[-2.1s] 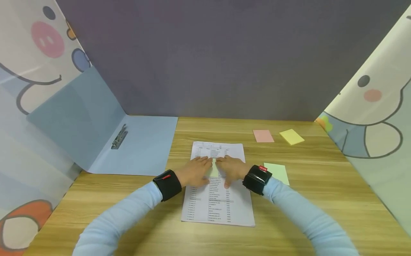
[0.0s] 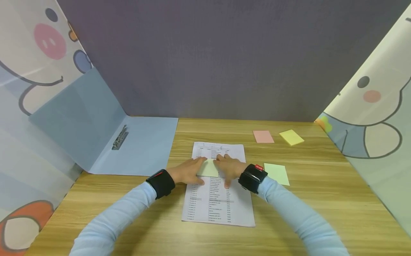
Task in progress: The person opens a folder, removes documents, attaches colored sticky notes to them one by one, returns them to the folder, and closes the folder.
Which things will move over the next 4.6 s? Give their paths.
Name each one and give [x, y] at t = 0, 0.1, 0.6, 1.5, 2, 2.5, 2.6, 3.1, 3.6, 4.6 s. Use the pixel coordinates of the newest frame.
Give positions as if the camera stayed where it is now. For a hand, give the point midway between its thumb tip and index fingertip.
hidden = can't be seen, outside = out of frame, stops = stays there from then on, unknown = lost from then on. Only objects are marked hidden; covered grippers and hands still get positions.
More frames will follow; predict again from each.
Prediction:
left hand: [205, 173] [205, 173] [204, 173] [204, 176] [205, 177] [206, 177] [206, 177] [212, 163] [206, 157] [202, 172]
right hand: [217, 177] [217, 177] [218, 176] [221, 177] [237, 176] [221, 162] [219, 161] [213, 158] [214, 155] [214, 162]

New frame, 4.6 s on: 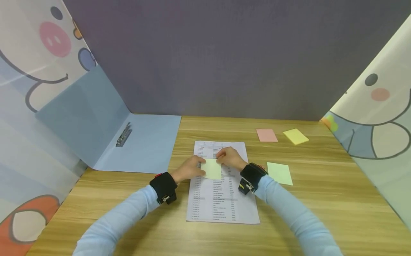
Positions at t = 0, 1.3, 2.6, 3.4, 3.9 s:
left hand: [204, 170] [203, 171] [208, 173] [207, 177] [204, 179]

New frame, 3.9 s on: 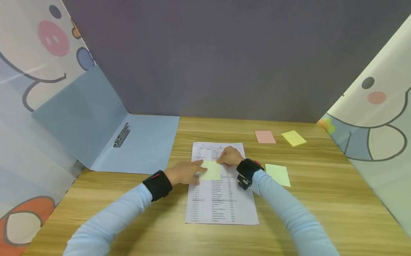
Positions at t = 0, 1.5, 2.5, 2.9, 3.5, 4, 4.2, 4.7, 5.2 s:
pink sticky note pad: [265, 137] [265, 137] [262, 137] [262, 137] [257, 138] [232, 165] [228, 168] [228, 177] [227, 181]
left hand: [202, 180] [200, 181] [193, 177] [194, 179] [207, 176] [225, 177] [223, 179] [226, 190] [225, 198]
right hand: [219, 163] [242, 153] [268, 140] [270, 140] [256, 139] [228, 165] [223, 165] [225, 160] [223, 163]

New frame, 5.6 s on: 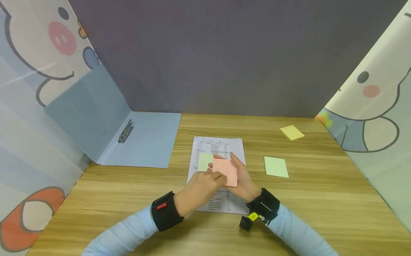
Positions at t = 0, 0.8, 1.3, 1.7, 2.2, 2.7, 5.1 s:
pink sticky note pad: [225, 172] [220, 174] [221, 176] [224, 177] [224, 182] [247, 174] [302, 175]
single pink sticky note: hidden hidden hidden [223, 168] [223, 170] [220, 174] [225, 183]
left hand: [222, 187] [216, 174] [217, 176] [217, 171] [217, 175] [219, 184] [224, 193]
right hand: [221, 156] [219, 166] [218, 172] [220, 170] [222, 173] [249, 172] unknown

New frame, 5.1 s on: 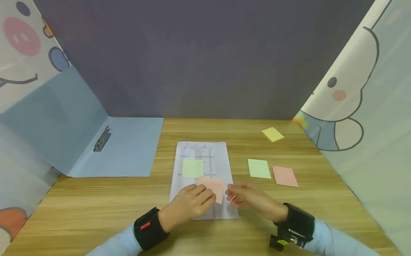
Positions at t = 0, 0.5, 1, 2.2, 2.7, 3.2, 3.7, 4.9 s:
left hand: [211, 199] [214, 201] [206, 209] [200, 203] [200, 203] [199, 202] [200, 201] [212, 201]

